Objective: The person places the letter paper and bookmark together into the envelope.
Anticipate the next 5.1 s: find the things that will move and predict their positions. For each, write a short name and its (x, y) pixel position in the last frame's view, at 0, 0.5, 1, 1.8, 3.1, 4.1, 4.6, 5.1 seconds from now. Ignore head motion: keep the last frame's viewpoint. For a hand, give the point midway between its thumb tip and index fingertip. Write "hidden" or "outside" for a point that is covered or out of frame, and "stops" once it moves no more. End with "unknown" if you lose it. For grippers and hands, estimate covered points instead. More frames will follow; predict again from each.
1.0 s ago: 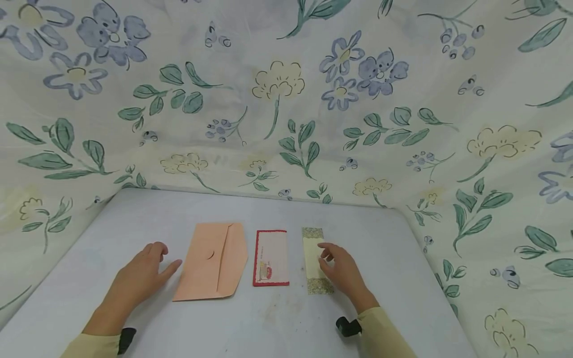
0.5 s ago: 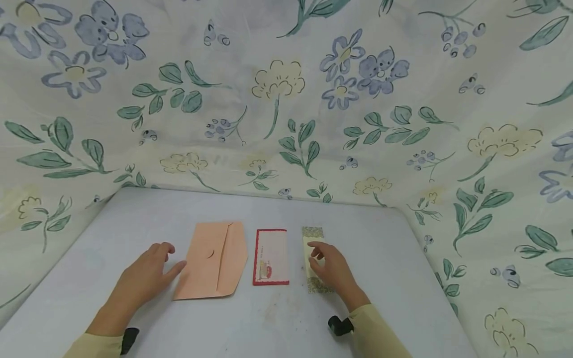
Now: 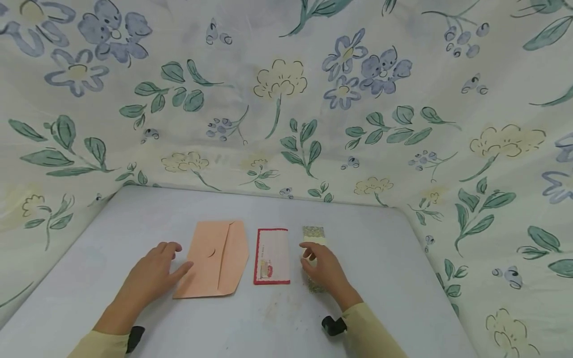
left hand: (174, 257) (180, 258) (185, 258) (196, 257) (206, 261) (208, 259) (214, 255) (218, 260)
right hand: (286, 252) (273, 253) (261, 254) (250, 255) (239, 256) (235, 250) stops

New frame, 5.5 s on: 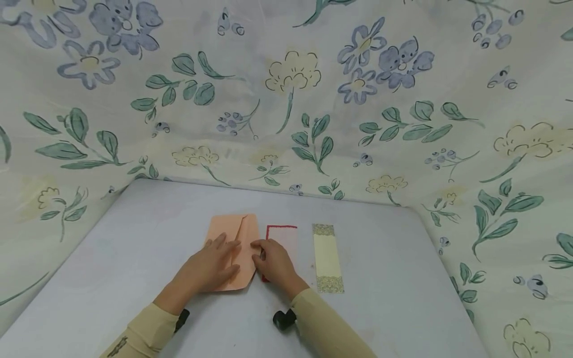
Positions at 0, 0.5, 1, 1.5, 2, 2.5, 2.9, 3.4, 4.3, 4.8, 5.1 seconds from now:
right hand: (240, 249) (241, 251) (242, 251) (246, 247) (261, 242) (269, 241) (271, 242) (271, 244) (276, 243) stops

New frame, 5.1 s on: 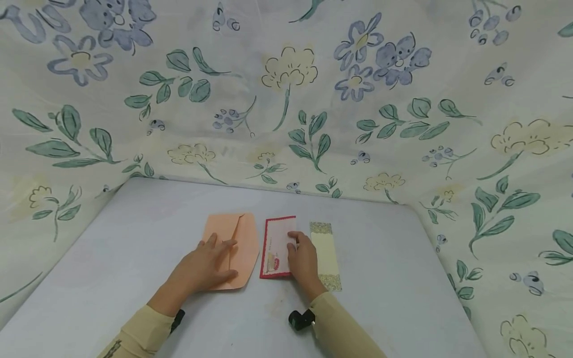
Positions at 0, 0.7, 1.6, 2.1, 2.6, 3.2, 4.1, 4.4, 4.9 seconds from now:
red-bordered letter paper: (279, 248) (276, 245) (268, 246) (265, 246) (260, 247) (253, 251) (248, 251) stops
right hand: (274, 237) (272, 235) (263, 236) (261, 235) (256, 238) (248, 241) stops

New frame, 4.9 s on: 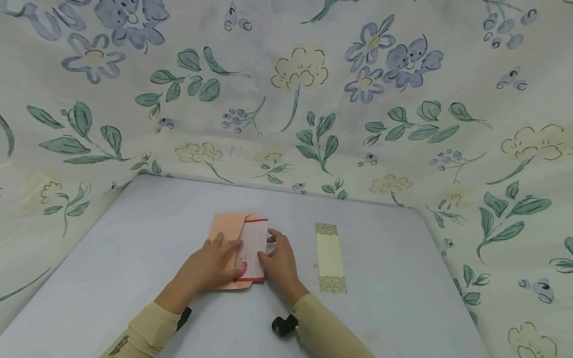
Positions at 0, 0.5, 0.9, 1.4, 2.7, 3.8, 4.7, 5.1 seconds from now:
right hand: (250, 239) (244, 239) (241, 242) (235, 242) (231, 242) (248, 240) (258, 240) (262, 239)

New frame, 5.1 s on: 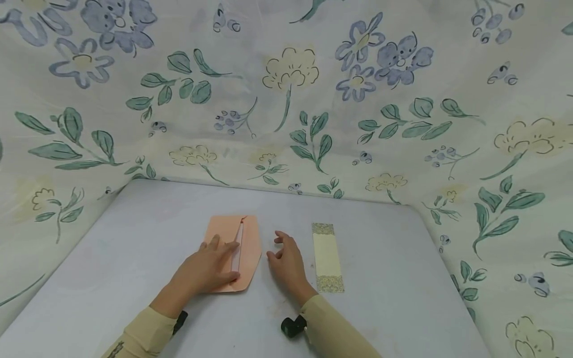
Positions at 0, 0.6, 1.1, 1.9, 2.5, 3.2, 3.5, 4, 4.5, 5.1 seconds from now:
right hand: (258, 241) (264, 239) (269, 238) (279, 239) (284, 240) (290, 239) (296, 240) (306, 241) stops

